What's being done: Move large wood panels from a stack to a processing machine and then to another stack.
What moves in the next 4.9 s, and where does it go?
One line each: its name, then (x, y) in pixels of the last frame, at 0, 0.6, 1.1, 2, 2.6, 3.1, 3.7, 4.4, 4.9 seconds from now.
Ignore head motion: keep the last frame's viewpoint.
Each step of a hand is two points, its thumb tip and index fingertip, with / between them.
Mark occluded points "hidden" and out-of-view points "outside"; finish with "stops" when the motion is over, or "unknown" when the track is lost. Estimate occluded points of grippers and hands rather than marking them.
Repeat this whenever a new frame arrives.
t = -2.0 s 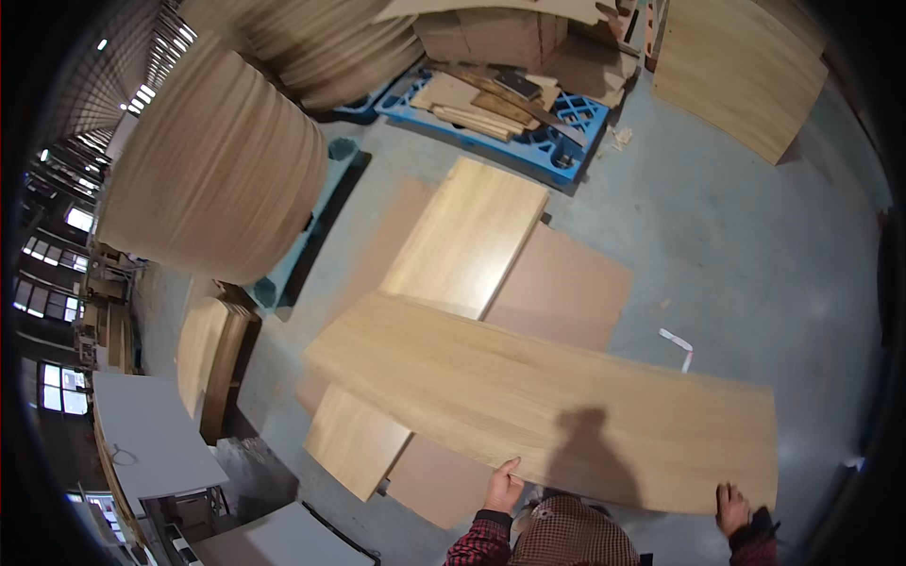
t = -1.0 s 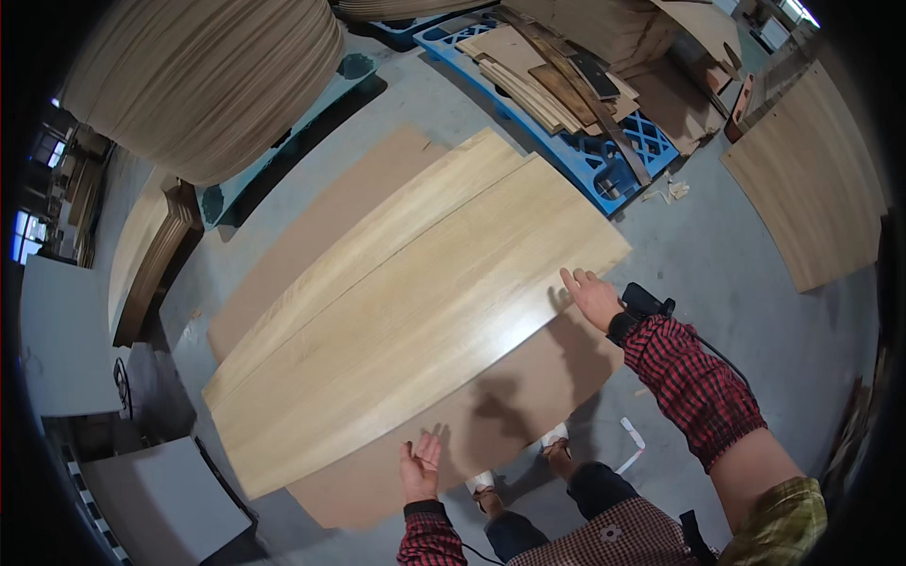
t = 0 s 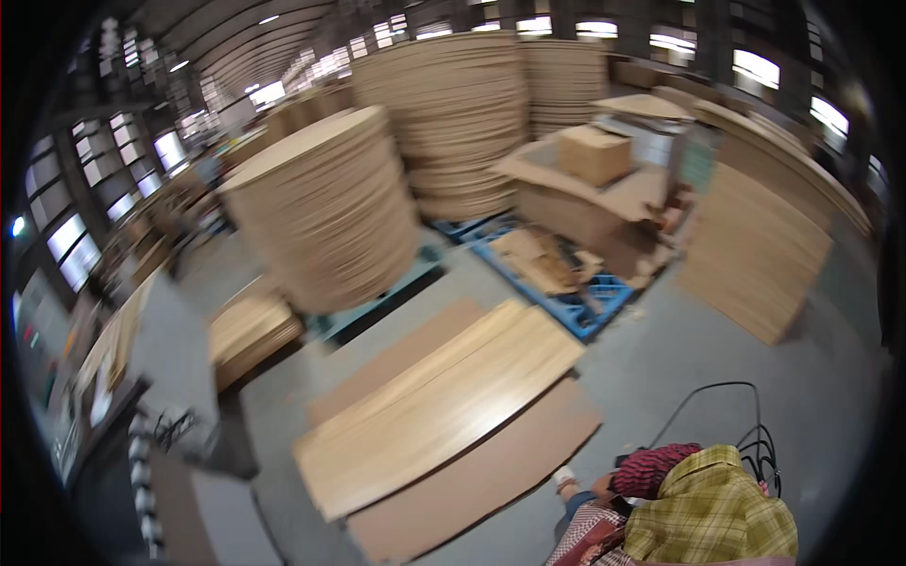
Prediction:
right hand: (598, 501)/(602, 490) (491, 538)/(487, 536) outside outside outside outside unknown

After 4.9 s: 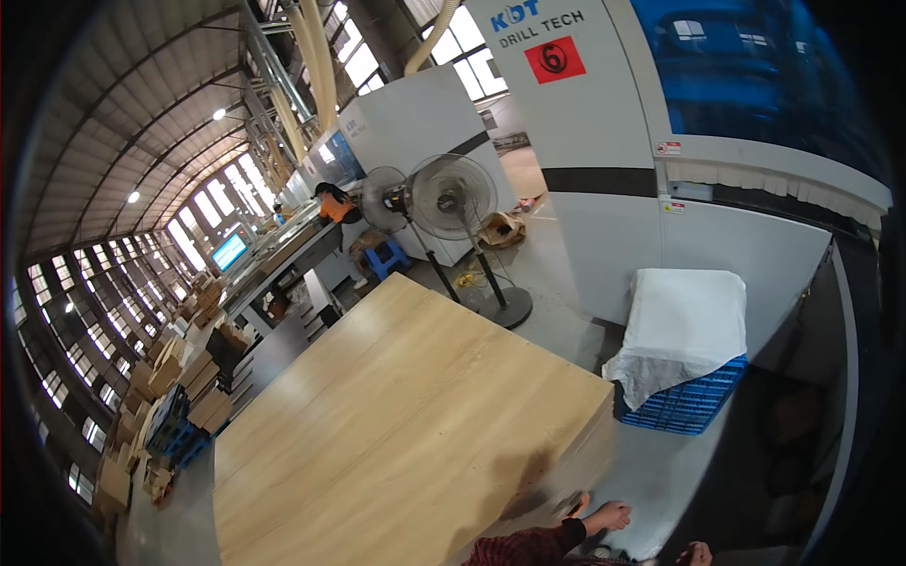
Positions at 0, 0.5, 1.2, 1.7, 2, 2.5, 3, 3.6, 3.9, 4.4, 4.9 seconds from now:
left hand: (629, 507)/(630, 513) (751, 446)/(751, 449) unknown
right hand: (698, 544)/(690, 544) (767, 490)/(759, 488) unknown

